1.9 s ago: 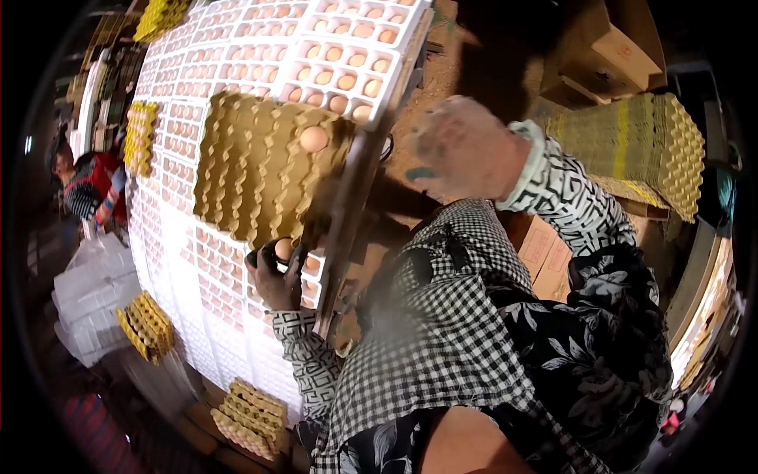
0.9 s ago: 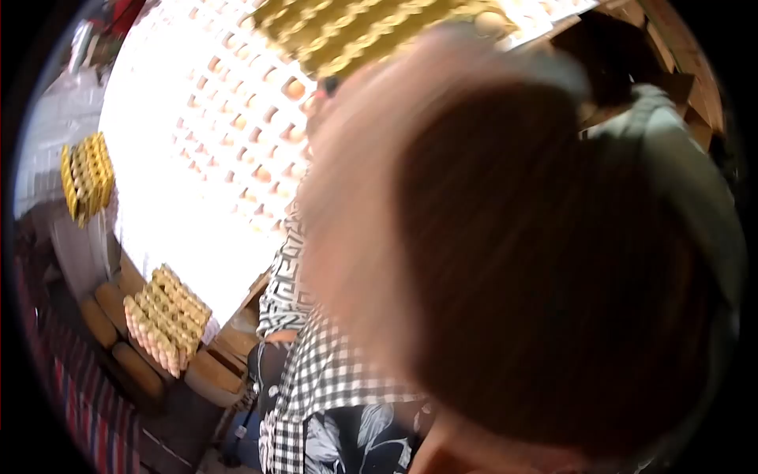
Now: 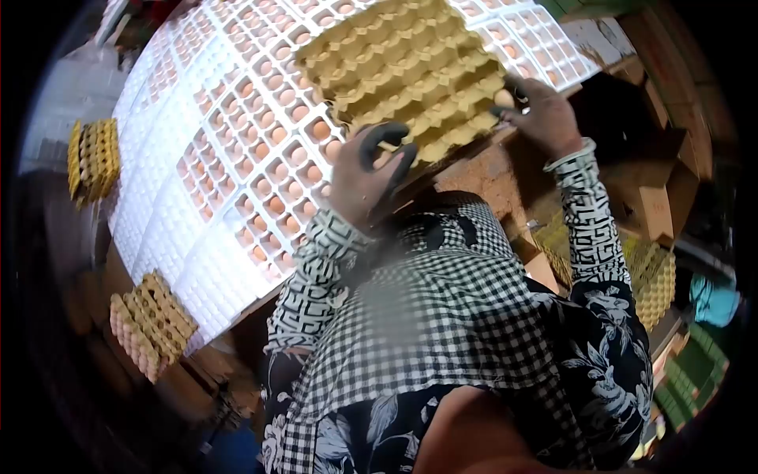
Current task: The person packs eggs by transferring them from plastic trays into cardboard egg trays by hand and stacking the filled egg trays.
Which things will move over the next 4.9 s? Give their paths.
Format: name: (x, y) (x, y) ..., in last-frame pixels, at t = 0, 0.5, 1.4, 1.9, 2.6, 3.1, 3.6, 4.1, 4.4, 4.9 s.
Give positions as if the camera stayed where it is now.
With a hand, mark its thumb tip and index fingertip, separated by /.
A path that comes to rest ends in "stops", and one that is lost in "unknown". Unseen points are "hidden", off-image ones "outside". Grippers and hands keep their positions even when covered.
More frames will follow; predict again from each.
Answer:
yellow cardboard egg tray: (405, 78) (405, 78) (414, 83) outside (519, 36) (507, 27) stops
yellow cardboard egg tray: hidden hidden hidden (403, 88) (403, 88) (405, 85) (354, 130) (286, 183) (290, 172) (290, 172)
yellow cardboard egg tray: hidden hidden hidden hidden hidden (398, 96) (338, 146) hidden hidden hidden
brown egg: (388, 142) (247, 294) hidden hidden hidden hidden hidden hidden hidden hidden
brown egg: (506, 100) (490, 138) hidden hidden hidden hidden hidden hidden hidden hidden
pale brown egg: hidden hidden hidden hidden (309, 73) (306, 78) (253, 129) (209, 180) stops
brown egg: hidden hidden hidden hidden (320, 95) (321, 99) (265, 148) (216, 203) (216, 201) (199, 215)
brown egg: hidden hidden hidden hidden (333, 58) (329, 61) (277, 109) (225, 165) (225, 165) (215, 132)
brown egg: hidden hidden hidden hidden hidden (382, 31) (323, 70) (254, 133) stops
brown egg: hidden hidden hidden hidden hidden (347, 117) (291, 165) (239, 217) stops
pale brown egg: hidden hidden hidden hidden hidden (357, 77) (302, 123) (235, 182) stops
brown egg: hidden hidden hidden hidden hidden (377, 63) (315, 109) (250, 168) stops
pale egg: hidden hidden hidden hidden (365, 101) (365, 103) (304, 150) (256, 195) stops
brown egg: hidden hidden hidden hidden hidden (397, 84) (334, 131) (273, 180) stops
brown egg: hidden hidden hidden hidden hidden (387, 125) (328, 173) (271, 217) stops
left hand: (408, 149)/(403, 133) (250, 285)/(238, 286) (256, 269)/(240, 262) (353, 153)/(353, 142) (370, 144)/(378, 140) (368, 154)/(359, 131) (298, 204)/(298, 166) (222, 231)/(206, 219) (226, 207)/(213, 189) (213, 190)/(203, 173)
right hand: (505, 109)/(515, 81) (477, 161)/(443, 127) (352, 217)/(315, 166) (567, 82)/(564, 40) (517, 44)/(506, 45) (434, 7)/(439, 14) (394, 30)/(387, 44) (265, 133)/(257, 95) (238, 157)/(218, 147) (221, 135)/(224, 121)

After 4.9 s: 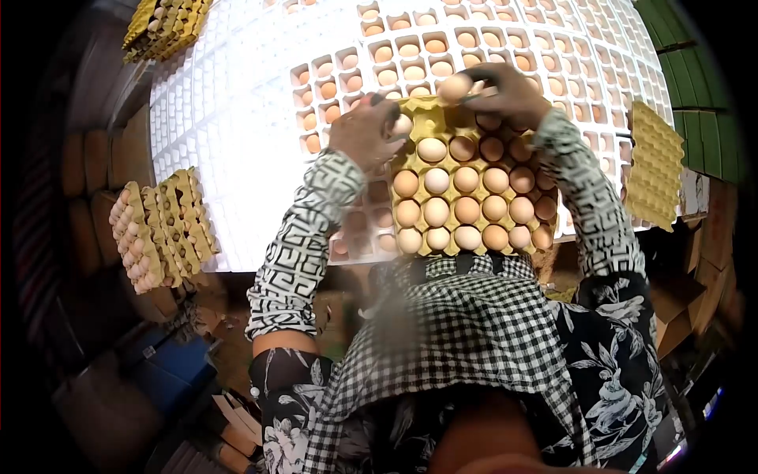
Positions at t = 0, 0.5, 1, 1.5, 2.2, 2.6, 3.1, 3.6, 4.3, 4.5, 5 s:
pale brown egg: (399, 124) (349, 132) hidden hidden hidden hidden hidden hidden hidden hidden hidden
brown egg: (374, 161) (348, 169) hidden hidden hidden hidden hidden hidden hidden hidden hidden
brown egg: (488, 120) (488, 119) (491, 98) (313, 179) (311, 177) hidden hidden hidden hidden hidden hidden
pale brown egg: (431, 149) (431, 149) (431, 149) (431, 149) (431, 149) (451, 128) (414, 149) hidden hidden hidden hidden
brown egg: (462, 148) (462, 148) (462, 148) (462, 148) (461, 142) (531, 98) (541, 101) hidden hidden hidden hidden
pale egg: (436, 180) (436, 180) (436, 180) (436, 180) (436, 180) (436, 180) (436, 180) (411, 153) hidden hidden hidden
brown egg: (465, 179) (465, 179) (465, 179) (465, 179) (465, 179) (465, 179) (465, 179) (490, 150) (294, 159) (291, 148) hidden
left hand: (403, 142)/(396, 112) (366, 148)/(341, 111) (391, 197)/(389, 179) (291, 193)/(277, 177) (284, 174)/(275, 160) (446, 141)/(450, 104) (453, 149)/(443, 130) (428, 171)/(429, 143) (261, 169)/(248, 158) (247, 157)/(240, 147) (252, 134)/(250, 124)
right hand: (466, 99)/(460, 80) (512, 111)/(491, 94) (501, 109)/(497, 76) (318, 193)/(324, 163) (435, 153)/(442, 128) (537, 110)/(529, 87) (557, 120)/(537, 89) (505, 165)/(502, 140) (286, 174)/(287, 148) (294, 146)/(277, 144) (256, 147)/(247, 131)

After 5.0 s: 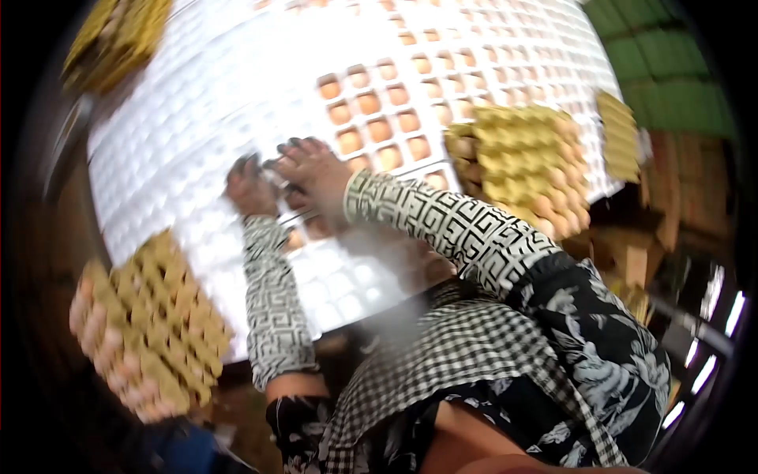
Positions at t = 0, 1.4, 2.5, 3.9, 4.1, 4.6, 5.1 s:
brown egg: (497, 209) (497, 209) hidden (530, 160) hidden hidden hidden
left hand: (256, 170)/(254, 156) (601, 136)/(588, 109) (376, 33)/(347, 25) (596, 169)/(590, 161) (573, 201)/(568, 181) (537, 225)/(540, 198) (401, 149)/(368, 128)
right hand: (288, 186)/(274, 165) (587, 119)/(582, 107) (436, 14)/(438, 2) (613, 156)/(603, 149) (614, 192)/(607, 175) (579, 234)/(578, 216) (589, 194)/(572, 171)

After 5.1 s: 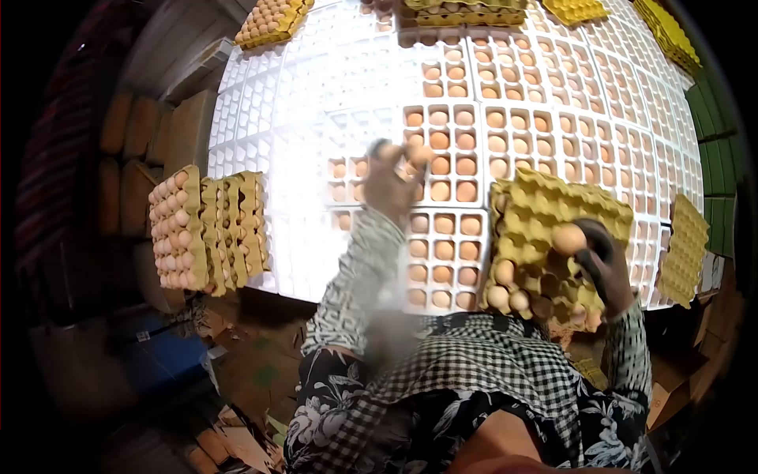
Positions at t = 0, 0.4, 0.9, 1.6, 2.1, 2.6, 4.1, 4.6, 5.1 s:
brown egg: (568, 239) (395, 92) hidden hidden hidden hidden hidden hidden hidden
left hand: (425, 171)/(407, 149) (360, 108)/(347, 98) (368, 94)/(360, 79) (530, 313)/(545, 297) (512, 305)/(513, 292) (484, 281)/(494, 265) (351, 128)/(340, 110) (338, 128)/(326, 117) (366, 158)/(363, 147)
right hand: (577, 252)/(575, 230) (376, 92)/(389, 81) (412, 68)/(407, 47) (571, 322)/(583, 299) (587, 333)/(598, 309) (567, 342)/(566, 305) (371, 128)/(373, 123) (348, 70)/(346, 56) (588, 171)/(592, 148)

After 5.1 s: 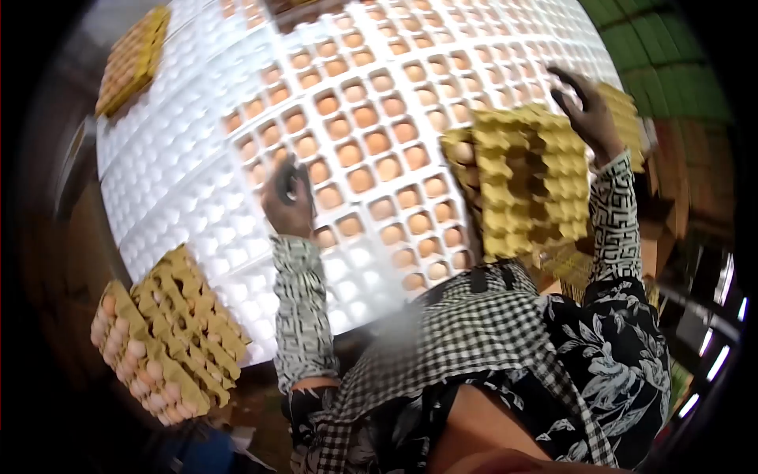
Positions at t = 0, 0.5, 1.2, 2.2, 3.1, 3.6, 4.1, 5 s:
yellow cardboard egg tray: (531, 184) (553, 149) (620, 113) (603, 137) stops
left hand: (301, 170)/(292, 159) (544, 191)/(533, 174) (501, 189)/(476, 173) (583, 302)/(600, 287) (637, 314)/(644, 310) (584, 269)/(580, 258) (548, 278)/(538, 272) (509, 273)/(499, 274)
right hand: (556, 94)/(551, 70) (622, 179)/(623, 157) (634, 148)/(636, 143) (555, 259)/(556, 250) (523, 342)/(521, 343) (619, 311)/(621, 311) (629, 327)/(630, 330) (617, 289)/(615, 295)

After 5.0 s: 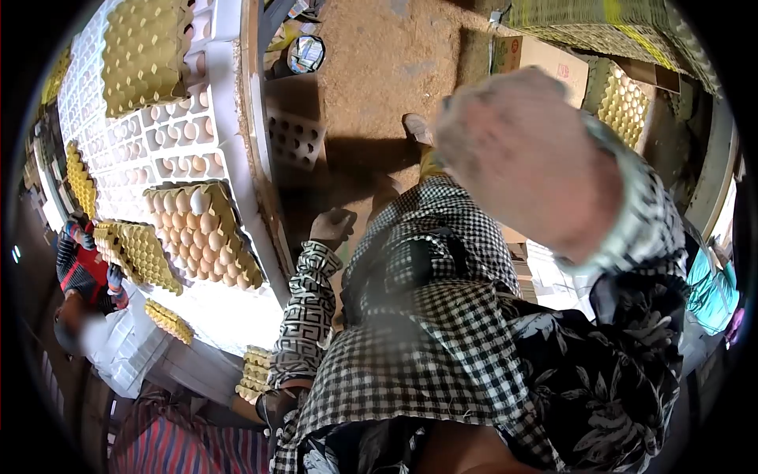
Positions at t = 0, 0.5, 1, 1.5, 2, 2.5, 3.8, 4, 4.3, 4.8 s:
brown egg: hidden hidden hidden hidden (209, 256) (170, 212) (137, 251) (142, 244) (142, 244) hidden
white egg: (199, 203) (199, 203) (199, 203) (199, 203) (199, 203) (199, 203) (138, 263) (146, 257) (146, 257) hidden
pale brown egg: hidden hidden hidden hidden hidden (183, 258) (153, 267) (153, 267) (153, 267) hidden
left hand: (351, 214)/(352, 218) (337, 234)/(337, 233) (331, 254)/(332, 251) (306, 301)/(301, 289) (264, 319)/(262, 309) (177, 269)/(169, 263) (150, 286)/(142, 287) (166, 293)/(163, 292) (214, 291)/(220, 283) (217, 290)/(218, 282)
right hand: (457, 133)/(477, 152) (355, 356)/(360, 347) (383, 459)/(377, 456) (339, 442)/(332, 441) (210, 275)/(193, 276) (160, 253)/(149, 228) (140, 267)/(130, 268) (125, 259)/(117, 258) (146, 177)/(152, 161) (181, 225)/(187, 210)

